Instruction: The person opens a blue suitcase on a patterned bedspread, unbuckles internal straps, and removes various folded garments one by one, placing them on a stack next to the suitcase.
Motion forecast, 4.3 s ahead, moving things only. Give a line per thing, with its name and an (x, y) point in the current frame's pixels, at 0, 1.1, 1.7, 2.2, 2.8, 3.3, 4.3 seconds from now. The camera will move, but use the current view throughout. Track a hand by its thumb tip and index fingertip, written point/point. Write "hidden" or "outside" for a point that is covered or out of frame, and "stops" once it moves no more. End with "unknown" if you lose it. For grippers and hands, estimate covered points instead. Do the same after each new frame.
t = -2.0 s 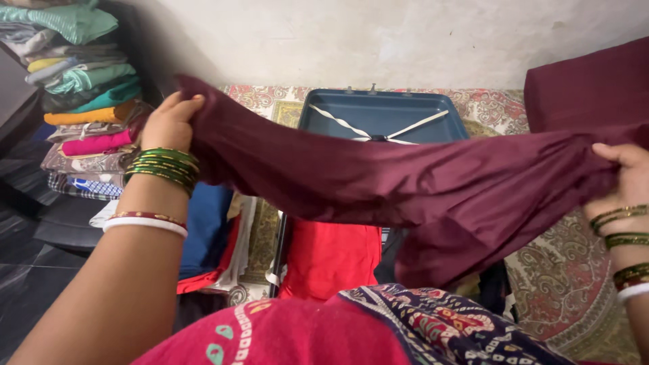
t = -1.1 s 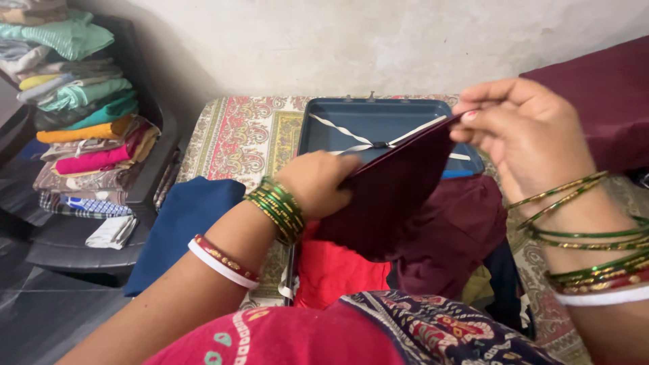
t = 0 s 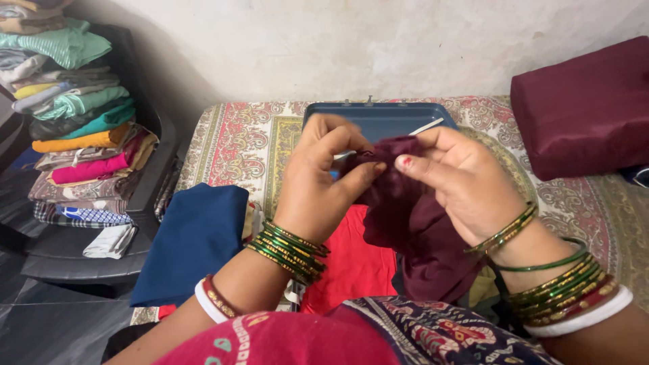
maroon pants: (411, 218) (388, 192) (367, 159) (365, 174) (371, 250) (373, 249) (383, 203)
left hand: (376, 171)/(365, 154) (370, 110)/(359, 101) outside (183, 73)/(175, 74) (247, 162)/(241, 158) (238, 163)/(231, 160) (220, 146)/(216, 135)
right hand: (410, 162)/(398, 148) (384, 203)/(392, 193) (434, 232)/(445, 224) (532, 209)/(523, 193) (483, 258)/(472, 249) (445, 268)/(442, 260) (485, 187)/(488, 176)

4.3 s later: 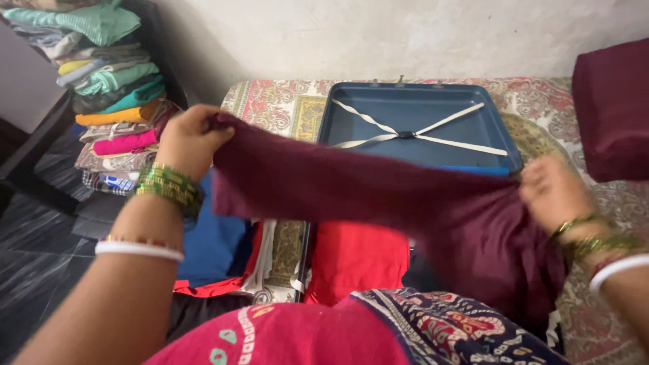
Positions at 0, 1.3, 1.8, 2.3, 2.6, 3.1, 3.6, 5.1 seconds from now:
maroon pants: (401, 198) (417, 213) (417, 209) (418, 218) (420, 221) (413, 217) (416, 215) (427, 136)
left hand: (228, 130)/(225, 118) (212, 185)/(211, 182) (198, 177)/(196, 174) (211, 182)/(210, 179) (207, 183)/(204, 180) (201, 196)/(199, 193) (200, 195)/(197, 193) (192, 142)/(196, 138)
right hand: (525, 185)/(531, 173) (553, 265)/(557, 273) (556, 284)/(562, 274) (531, 316)/(553, 323) (566, 217)/(565, 220) (548, 278)/(558, 280) (543, 287)/(549, 289) outside/(648, 273)

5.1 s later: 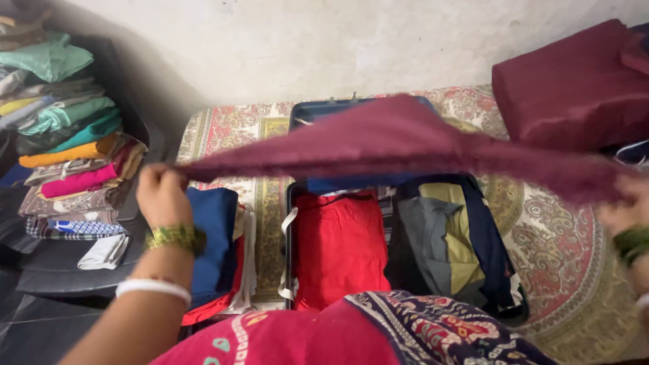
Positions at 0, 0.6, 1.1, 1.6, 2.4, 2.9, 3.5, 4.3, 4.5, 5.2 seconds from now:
maroon pants: (390, 142) (378, 235) (368, 230) (391, 224) (378, 191) (350, 147) (360, 140) (361, 159) (381, 155) (388, 174)
left hand: (171, 172)/(174, 167) (215, 256)/(217, 244) (217, 254)/(218, 244) (249, 209)/(250, 193) (398, 138)/(403, 112) (362, 67)/(353, 41) (241, 49)/(246, 38) (252, 52)/(246, 52) (243, 81)/(247, 82) (380, 131)/(361, 127)
right hand: (583, 235)/(578, 234) (499, 186)/(495, 183) (475, 206)/(496, 209) (475, 190)/(485, 193) (417, 138)/(420, 75) (403, 219)/(405, 187) (514, 132)/(511, 125) (488, 170)/(463, 187) (515, 135)/(489, 133) (401, 145)/(392, 119)

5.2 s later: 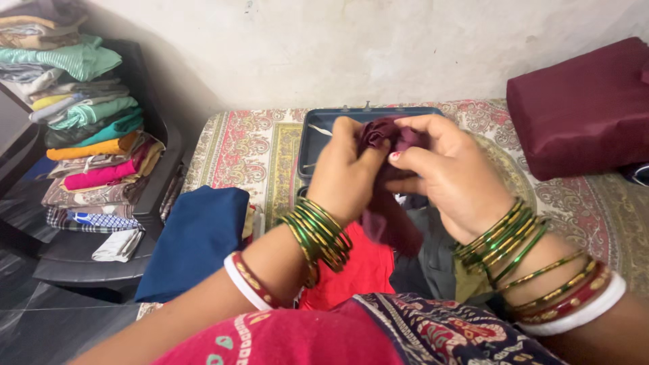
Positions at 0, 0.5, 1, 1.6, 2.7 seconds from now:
maroon pants: (387, 182) (377, 208) (357, 198) (371, 211) (247, 204)
left hand: (382, 141)/(364, 136) (392, 156)/(376, 145) (365, 157)/(357, 140) (321, 181)/(339, 150) (243, 148)/(249, 153)
right hand: (399, 155)/(394, 130) (407, 163)/(396, 134) (407, 218)/(417, 186) (405, 168)/(404, 130) (386, 255)/(381, 245)

